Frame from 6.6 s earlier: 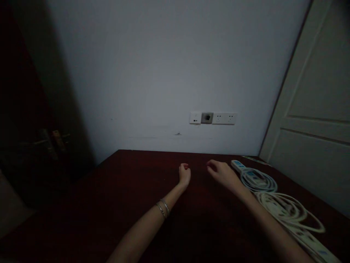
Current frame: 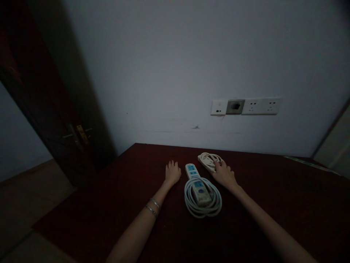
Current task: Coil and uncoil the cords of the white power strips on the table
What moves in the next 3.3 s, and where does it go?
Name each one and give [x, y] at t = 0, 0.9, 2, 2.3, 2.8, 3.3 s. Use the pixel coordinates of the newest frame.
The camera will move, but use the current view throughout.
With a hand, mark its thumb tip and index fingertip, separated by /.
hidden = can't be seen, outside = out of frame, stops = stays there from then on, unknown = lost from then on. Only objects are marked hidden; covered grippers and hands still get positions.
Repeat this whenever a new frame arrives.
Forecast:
left hand: [178, 168]/[177, 163] [203, 181]/[206, 179] [197, 161]/[195, 160] [191, 147]/[190, 148] [163, 129]/[160, 131] [171, 129]/[173, 127]
right hand: [211, 170]/[215, 161] [211, 193]/[218, 198] [223, 202]/[217, 196] [223, 204]/[211, 187] [212, 166]/[209, 153] [183, 149]/[182, 158]

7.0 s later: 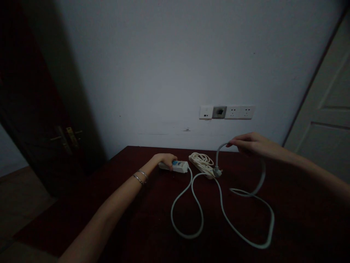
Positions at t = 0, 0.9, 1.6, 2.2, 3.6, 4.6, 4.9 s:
white power strip with blue sockets: [174, 166] [154, 144] [161, 143] [172, 149] [205, 137] [199, 170] [197, 143]
left hand: [171, 171]/[176, 165] [160, 140]/[155, 141] [166, 135]/[161, 140] [178, 143]/[170, 145] [196, 156]/[198, 155] [187, 152]/[191, 155] [197, 155]/[200, 153]
right hand: [227, 143]/[227, 149] [214, 160]/[214, 168] [194, 166]/[194, 173] [201, 169]/[202, 171] [209, 142]/[208, 137] [217, 171]/[202, 159] [209, 150]/[203, 137]

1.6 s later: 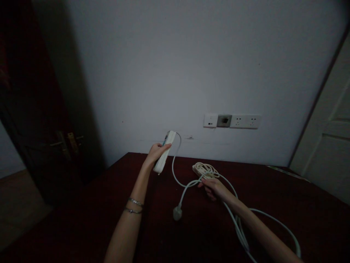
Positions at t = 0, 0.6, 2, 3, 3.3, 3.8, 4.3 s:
white power strip with blue sockets: [165, 153] [176, 159] [212, 148] [208, 186] [204, 155] [224, 138] [232, 139]
left hand: [171, 144]/[165, 149] [183, 153]/[175, 154] [203, 169]/[204, 167] [194, 165]/[198, 167] [204, 167]/[207, 165] [219, 177]/[226, 167] [219, 180]/[220, 175]
right hand: [200, 179]/[200, 187] [208, 183]/[208, 184] [218, 155]/[215, 148] [230, 191]/[211, 174] [219, 164]/[210, 149] [231, 149]/[232, 138] [235, 151]/[245, 136]

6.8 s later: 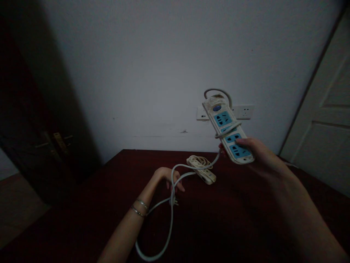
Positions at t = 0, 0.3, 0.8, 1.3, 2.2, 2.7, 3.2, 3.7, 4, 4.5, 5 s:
white power strip with blue sockets: [227, 129] [239, 126] [268, 121] [267, 124] [254, 129] [237, 136] [216, 145] [203, 147] [201, 146] [198, 144] [199, 141]
left hand: [184, 192]/[180, 193] [179, 177]/[182, 179] [164, 161]/[166, 161] [152, 167]/[154, 167] [161, 207]/[177, 206] [157, 211]/[171, 206] [159, 207]/[169, 202] [179, 140]/[181, 143] [186, 143]/[185, 142] [182, 140]/[180, 141] [191, 149]/[191, 144]
right hand: [232, 141]/[224, 140] [242, 137]/[234, 137] [272, 131]/[261, 128] [282, 131]/[261, 125] [267, 135]/[248, 132] [249, 140]/[236, 141] [223, 149]/[214, 148] [210, 151]/[202, 146] [207, 150]/[202, 146] [203, 151]/[203, 141] [201, 152]/[206, 139]

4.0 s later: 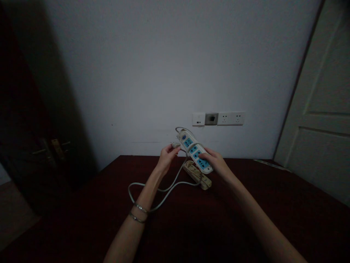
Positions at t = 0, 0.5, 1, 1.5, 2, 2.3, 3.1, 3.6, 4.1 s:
white power strip with blue sockets: [195, 151] [192, 149] [193, 146] [191, 148] [189, 153] [191, 156] [196, 163] stops
left hand: [180, 148]/[179, 147] [177, 146]/[175, 147] [185, 154]/[186, 149] [185, 156]/[184, 154] [183, 160]/[183, 157] [185, 163]/[187, 157] [188, 156]/[187, 144] [188, 161]/[190, 152] [142, 111]/[128, 104]
right hand: [199, 155]/[195, 151] [196, 156]/[197, 146] [194, 157]/[199, 145] [194, 159]/[197, 146] [194, 161]/[194, 152] [195, 161]/[194, 153] [196, 159]/[190, 160] [195, 163]/[190, 162] [199, 166]/[194, 163]

